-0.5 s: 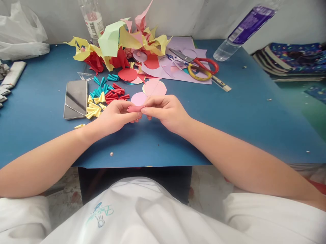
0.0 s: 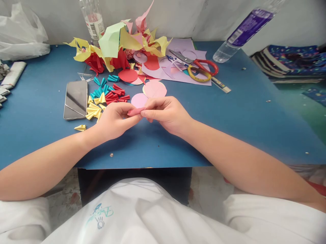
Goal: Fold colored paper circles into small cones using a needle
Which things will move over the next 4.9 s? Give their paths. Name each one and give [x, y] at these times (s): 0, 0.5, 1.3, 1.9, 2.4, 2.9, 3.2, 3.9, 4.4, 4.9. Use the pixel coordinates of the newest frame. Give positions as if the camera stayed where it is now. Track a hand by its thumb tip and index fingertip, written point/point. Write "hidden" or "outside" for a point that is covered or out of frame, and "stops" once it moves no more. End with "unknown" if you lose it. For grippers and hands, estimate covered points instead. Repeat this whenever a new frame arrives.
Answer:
thin metal needle: hidden [140, 121] [136, 126] [139, 126] [138, 121] [135, 124] stops
left hand: [148, 115]/[135, 124] [145, 117]/[133, 123] [147, 118]/[134, 120] [151, 116]/[137, 120] [144, 113]/[136, 118] stops
right hand: [133, 114]/[146, 117] [133, 116]/[146, 117] [133, 114]/[141, 115] [134, 112]/[144, 115] [134, 111]/[142, 115] [135, 110]/[140, 114] [136, 109]/[142, 116] [135, 111]/[141, 115] stops

